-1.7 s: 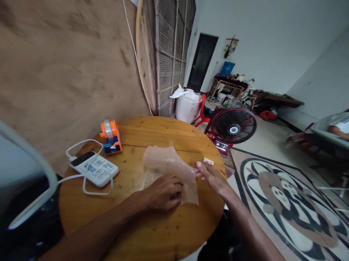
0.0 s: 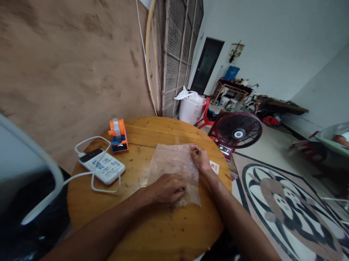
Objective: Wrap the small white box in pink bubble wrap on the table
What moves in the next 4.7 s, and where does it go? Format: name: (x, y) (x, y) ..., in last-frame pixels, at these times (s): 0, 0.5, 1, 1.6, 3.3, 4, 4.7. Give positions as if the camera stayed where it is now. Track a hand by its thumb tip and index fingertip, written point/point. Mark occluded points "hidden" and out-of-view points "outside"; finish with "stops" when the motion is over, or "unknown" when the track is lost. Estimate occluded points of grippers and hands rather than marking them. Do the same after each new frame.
small white box: (214, 167) (214, 167) (214, 167) (214, 167) (178, 159) (177, 170) (174, 172)
pink bubble wrap sheet: (174, 170) (175, 173) (175, 173) (176, 172) (174, 174) (170, 176) (171, 178)
left hand: (181, 191)/(182, 195) (179, 185)/(183, 174) (178, 190)/(182, 171) (179, 192)/(179, 168) (179, 192)/(182, 167) (167, 178)/(177, 158) (165, 173)/(175, 165)
right hand: (192, 152)/(189, 148) (191, 153)/(187, 147) (184, 169)/(180, 161) (187, 169)/(185, 158) (178, 153)/(180, 158) (180, 179)/(175, 163) (178, 180)/(175, 169)

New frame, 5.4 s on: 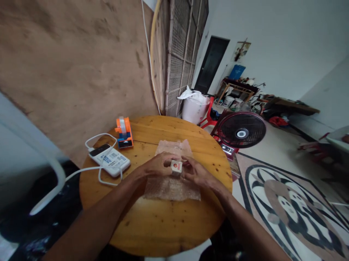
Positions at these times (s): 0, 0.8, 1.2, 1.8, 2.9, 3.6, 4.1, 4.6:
pink bubble wrap sheet: (173, 173) (173, 171) (175, 164) (173, 159) (174, 160) (175, 160) (172, 159) (172, 161)
left hand: (171, 171)/(180, 162) (173, 172)/(179, 163) (176, 173)/(180, 166) (178, 166)/(178, 168) (174, 168)/(172, 169) (171, 167)/(178, 162) (172, 166)/(178, 163) (156, 167)/(161, 159)
right hand: (182, 175)/(181, 157) (184, 200)/(181, 191) (184, 189)/(182, 188) (184, 166)/(186, 173) (184, 165)/(182, 169) (184, 164)/(182, 162) (178, 173)/(180, 170) (178, 173)/(181, 170)

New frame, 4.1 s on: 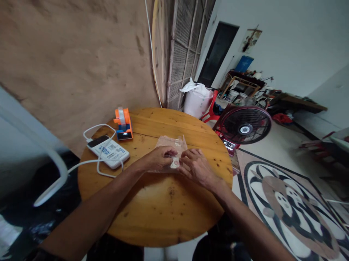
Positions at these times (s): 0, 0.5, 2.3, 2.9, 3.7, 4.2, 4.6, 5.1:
pink bubble wrap sheet: (172, 153) (172, 155) (175, 155) (177, 155) (181, 154) (188, 158) (185, 157) (185, 155)
left hand: (172, 161)/(179, 158) (156, 161)/(161, 153) (172, 159)/(169, 163) (172, 159)/(173, 158) (178, 168)/(179, 170) (179, 164)/(180, 164) (179, 166)/(182, 165) (180, 165)/(183, 163)
right hand: (178, 167)/(181, 165) (178, 168)/(182, 165) (179, 167)/(181, 161) (179, 166)/(180, 161) (184, 167)/(181, 164) (197, 157)/(196, 161) (193, 164)/(198, 154) (194, 164)/(197, 153)

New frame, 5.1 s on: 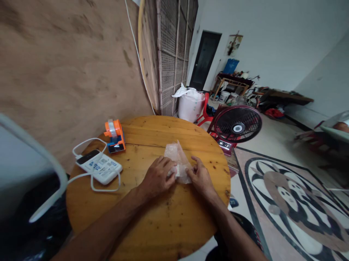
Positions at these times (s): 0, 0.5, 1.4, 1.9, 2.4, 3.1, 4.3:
pink bubble wrap sheet: (179, 162) (175, 161) (173, 159) (173, 157) stops
left hand: (174, 172)/(177, 170) (175, 174)/(176, 174) (167, 175)/(174, 158) (175, 168)/(174, 171) (173, 169)/(174, 171) stops
right hand: (189, 169)/(191, 158) (182, 166)/(185, 156) (176, 175)/(179, 158) (178, 173)/(178, 156) (180, 151)/(181, 148) (181, 149)/(180, 150) (179, 148)/(180, 153)

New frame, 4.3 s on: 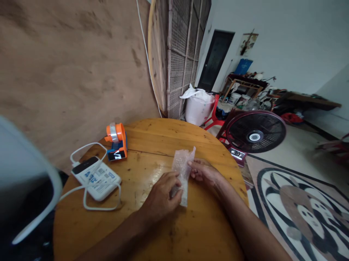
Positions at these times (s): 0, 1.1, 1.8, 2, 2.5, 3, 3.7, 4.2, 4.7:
pink bubble wrap sheet: (183, 173) (183, 173) (179, 194) (178, 196) (176, 196) (180, 194) (178, 198) (178, 192) (179, 195)
left hand: (177, 189)/(180, 188) (180, 188)/(181, 191) (176, 190)/(174, 189) (173, 193)/(168, 196) (170, 194)/(177, 184) (172, 195)/(177, 191) (176, 188)/(177, 193) (172, 202)/(177, 195) unknown
right hand: (188, 162)/(188, 166) (179, 171)/(182, 169) (182, 205)/(176, 190) (183, 207)/(176, 192) (185, 204)/(179, 190) (184, 195)/(181, 195) (184, 203)/(173, 197) (182, 192)/(180, 195) (182, 194)/(179, 193)

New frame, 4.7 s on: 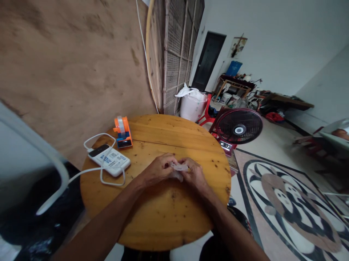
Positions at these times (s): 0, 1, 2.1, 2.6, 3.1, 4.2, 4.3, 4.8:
pink bubble wrap sheet: (178, 169) (176, 176) (178, 167) (176, 164) (176, 164) (179, 164) stops
right hand: (181, 168)/(178, 168) (184, 184)/(177, 175) (182, 172)/(179, 161) (180, 167)/(179, 157) (180, 165)/(181, 152) (182, 162)/(185, 152) (182, 162)/(184, 152) (184, 157)/(183, 156)

